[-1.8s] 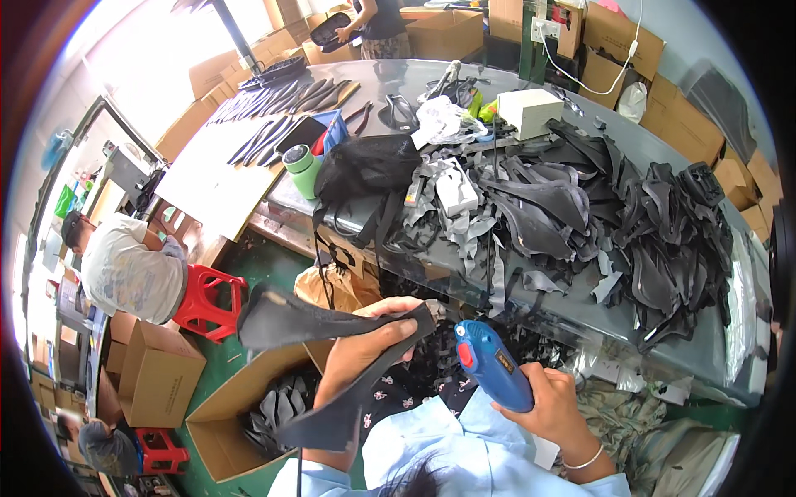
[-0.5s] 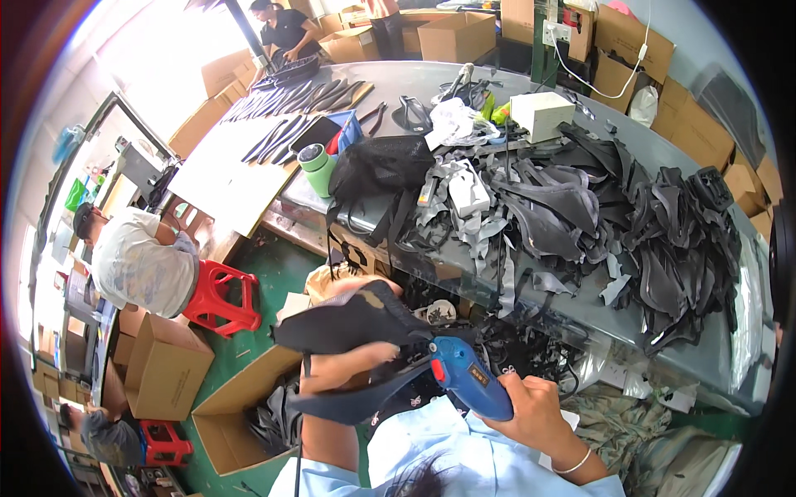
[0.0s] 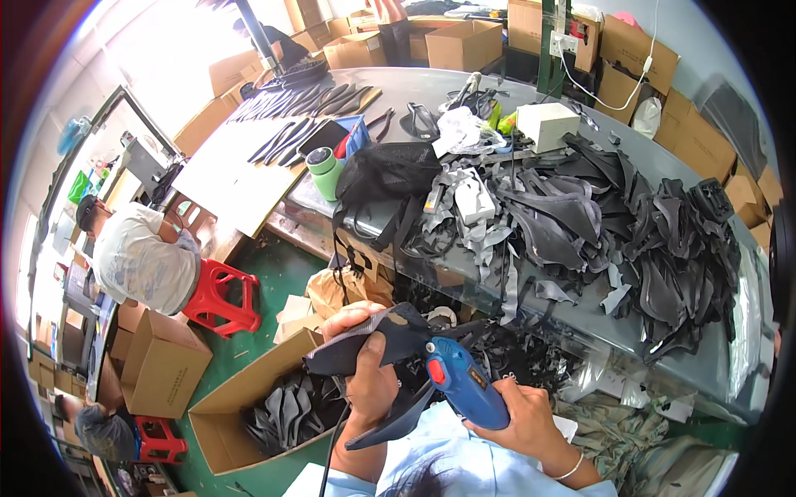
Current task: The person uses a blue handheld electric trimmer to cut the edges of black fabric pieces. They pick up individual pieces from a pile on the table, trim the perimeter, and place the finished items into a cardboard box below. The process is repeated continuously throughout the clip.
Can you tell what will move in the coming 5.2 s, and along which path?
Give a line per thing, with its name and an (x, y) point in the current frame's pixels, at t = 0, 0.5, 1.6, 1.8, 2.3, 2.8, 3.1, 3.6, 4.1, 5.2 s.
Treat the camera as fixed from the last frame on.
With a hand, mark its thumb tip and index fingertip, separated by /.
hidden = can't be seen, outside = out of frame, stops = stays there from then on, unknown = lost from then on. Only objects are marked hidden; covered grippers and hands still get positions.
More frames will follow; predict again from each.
blue handheld electric trimmer: (466, 383) (463, 380) (486, 338) (554, 291) (487, 362) (487, 367) (483, 377) (512, 361) (505, 356) (542, 360)
black forked fabric piece: (373, 345) (379, 356) (436, 415) (460, 374) (381, 335) (373, 343) (354, 344) (408, 378) (333, 405) hidden
left hand: (379, 342)/(355, 314) (395, 350)/(382, 319) (473, 411)/(485, 372) (480, 396)/(497, 369) (376, 342)/(388, 314) (386, 351)/(397, 324) (394, 351)/(404, 327) (411, 380)/(418, 374) (323, 415)/(326, 418) (536, 231)/(526, 240)
right hand: (467, 422)/(493, 394) (465, 421)/(490, 391) (476, 393)/(502, 359) (515, 347)/(541, 322) (473, 407)/(508, 377) (486, 405)/(509, 380) (495, 410)/(511, 385) (502, 402)/(526, 377) (498, 397)/(520, 373) (521, 395)/(552, 379)

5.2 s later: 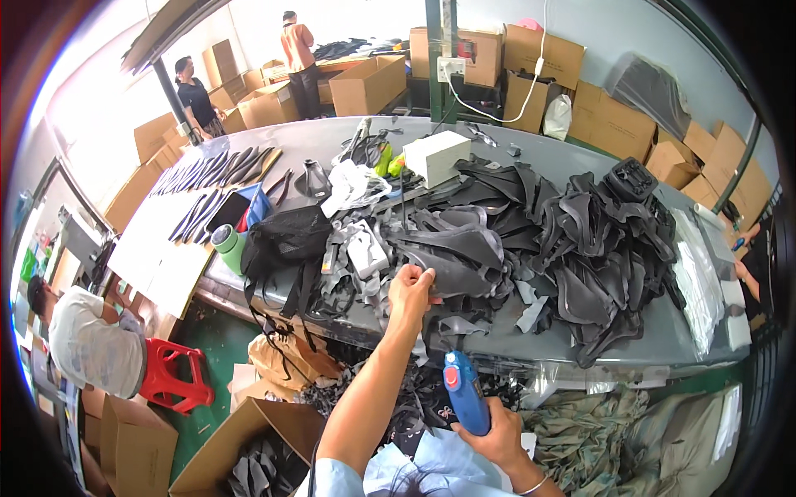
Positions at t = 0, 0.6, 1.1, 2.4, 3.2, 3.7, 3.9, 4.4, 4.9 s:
blue handheld electric trimmer: (465, 393) (479, 336) (444, 367) (419, 348) (424, 341) (379, 425) (370, 430) (382, 422) (386, 424)
black forked fabric piece: (455, 263) (403, 364) (355, 392) (378, 433) (347, 419) (263, 422) (263, 431) (254, 421) (240, 425)
left hand: (433, 271)/(426, 282) (428, 414)/(436, 419) (329, 397)/(329, 377) (357, 437)/(343, 421) (348, 410)/(382, 397) (249, 436)/(264, 379) (253, 448)/(266, 387) (246, 418)/(278, 379) (280, 401)/(281, 372)
right hand: (453, 428)/(480, 408) (453, 377)/(476, 358) (422, 424)/(456, 387) (405, 401)/(427, 367) (407, 405)/(424, 368) (381, 473)/(403, 428) (376, 481)/(396, 434) (389, 464)/(409, 429) (399, 461)/(416, 429)

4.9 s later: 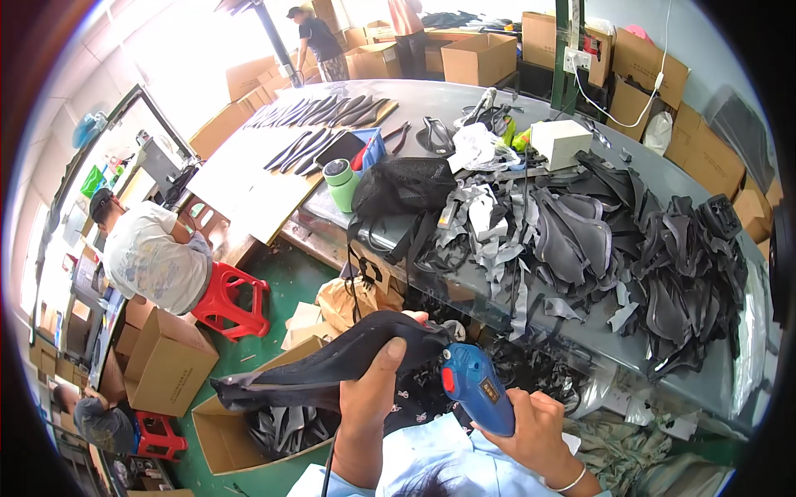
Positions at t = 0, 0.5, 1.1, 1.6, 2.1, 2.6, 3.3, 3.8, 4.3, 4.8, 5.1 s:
blue handheld electric trimmer: (478, 389) (473, 391) (476, 395) (466, 406) (487, 389) (480, 395) (490, 391) (502, 395) (488, 401) (472, 408) (480, 393)
black forked fabric piece: (342, 363) (341, 374) (339, 345) (378, 356) (410, 364) (381, 383) (374, 389) (359, 351) (349, 354) (366, 350) (383, 345)
left hand: (398, 343)/(399, 313) (405, 351)/(401, 323) (427, 360)/(431, 340) (453, 374)/(458, 350) (465, 402)/(474, 374) (415, 326)/(409, 307) (443, 356)/(443, 332) (447, 365)/(452, 348) (444, 375)/(458, 356) (449, 382)/(460, 355) (381, 340)/(368, 308)
right hand: (476, 431)/(506, 400) (470, 432)/(499, 401) (482, 429)/(507, 403) (465, 451)/(491, 415) (475, 434)/(509, 395) (477, 441)/(500, 406) (490, 432)/(517, 400) (519, 424)/(534, 401) (506, 430)/(523, 412) (483, 442)/(502, 415) (484, 432)/(510, 404)

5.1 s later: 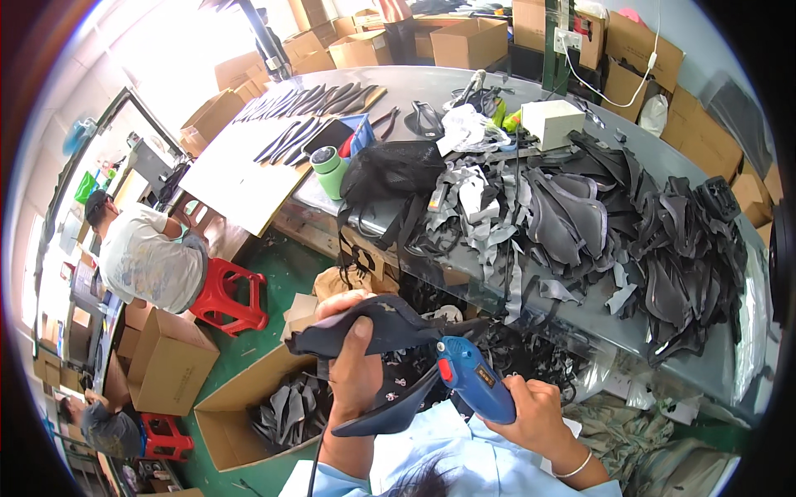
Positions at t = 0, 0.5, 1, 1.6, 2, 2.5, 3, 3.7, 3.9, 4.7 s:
blue handheld electric trimmer: (475, 379) (470, 383) (470, 381) (461, 395) (486, 337) (530, 322) (485, 362) (486, 375) (479, 380) (521, 347)
black forked fabric piece: (371, 331) (381, 354) (380, 355) (403, 369) (434, 417) (427, 332) (384, 336) (356, 333) (352, 331) (332, 409)
left hand: (369, 325)/(355, 293) (395, 349)/(375, 320) (409, 351)/(395, 319) (425, 376)/(440, 358) (476, 406)/(493, 370) (414, 340)/(429, 313) (378, 351)/(387, 319) (376, 342)/(396, 313) (395, 347)/(402, 319) (334, 411)/(332, 412)
right hand: (480, 418)/(506, 390) (466, 426)/(494, 396) (480, 415)/(498, 390) (475, 429)/(492, 402) (481, 390)/(507, 356) (495, 377)/(533, 348) (473, 409)/(508, 378) (497, 408)/(514, 384) (491, 412)/(509, 387) (508, 390)/(529, 367)

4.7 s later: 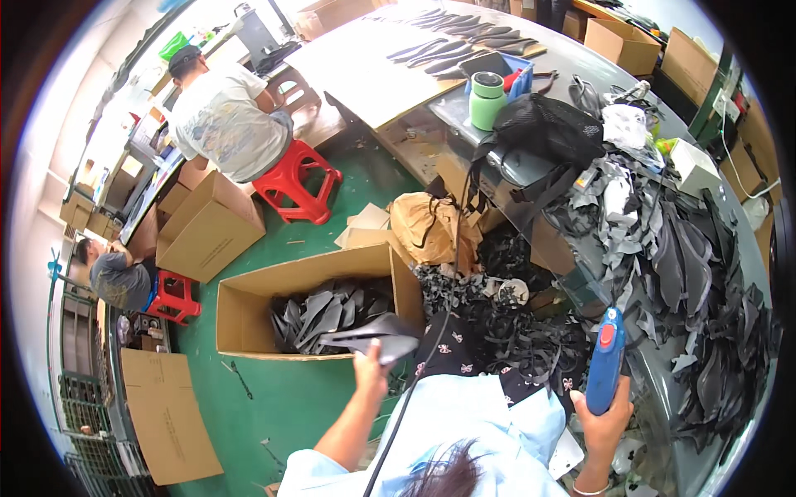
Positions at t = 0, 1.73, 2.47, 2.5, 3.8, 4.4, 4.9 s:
blue handheld electric trimmer: (606, 362) (655, 359) (650, 341) (650, 343) (658, 355) (551, 372) (541, 380)
black forked fabric piece: (682, 258) (644, 270) (561, 356) (561, 350) (547, 389) (550, 314) (547, 311)
left hand: (376, 341)/(371, 340) (631, 292)/(618, 294) (555, 339)/(561, 323) (553, 332)/(559, 315) (516, 326)/(539, 330) (501, 339)/(519, 292) (510, 364)/(519, 301)
right hand: (575, 397)/(603, 384) (617, 377)/(639, 379) (613, 376)/(636, 366) (611, 376)/(635, 368) (618, 398)/(643, 359) (529, 412)/(568, 389) (519, 423)/(559, 397)

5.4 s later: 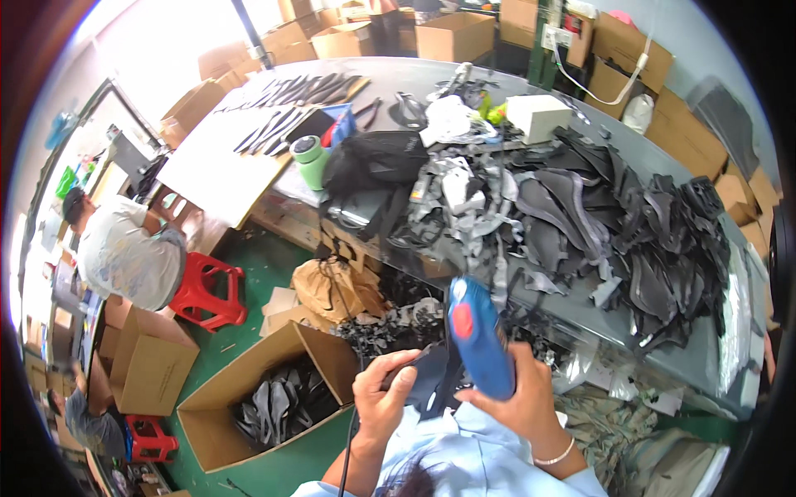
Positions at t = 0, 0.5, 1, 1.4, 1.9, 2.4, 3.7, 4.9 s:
blue handheld electric trimmer: (480, 339) (535, 288) (470, 352) (446, 370) (464, 371) (456, 373) (451, 380) (444, 368)
black forked fabric piece: (435, 375) (452, 362) (341, 345) (333, 359) (312, 349) (313, 363) (312, 320) (377, 327)
left hand: (413, 371)/(414, 352) (466, 414)/(472, 421) (342, 336)/(368, 290) (327, 357)/(347, 306) (323, 332)/(355, 305) (373, 338)/(382, 314) (397, 360)/(399, 335) (408, 356)/(432, 318)
right hand: (458, 399)/(494, 356) (497, 344)/(525, 316) (455, 402)/(491, 364) (440, 417)/(470, 380) (462, 414)/(489, 378) (468, 407)/(486, 376) (469, 410)/(484, 385) (450, 414)/(467, 373)

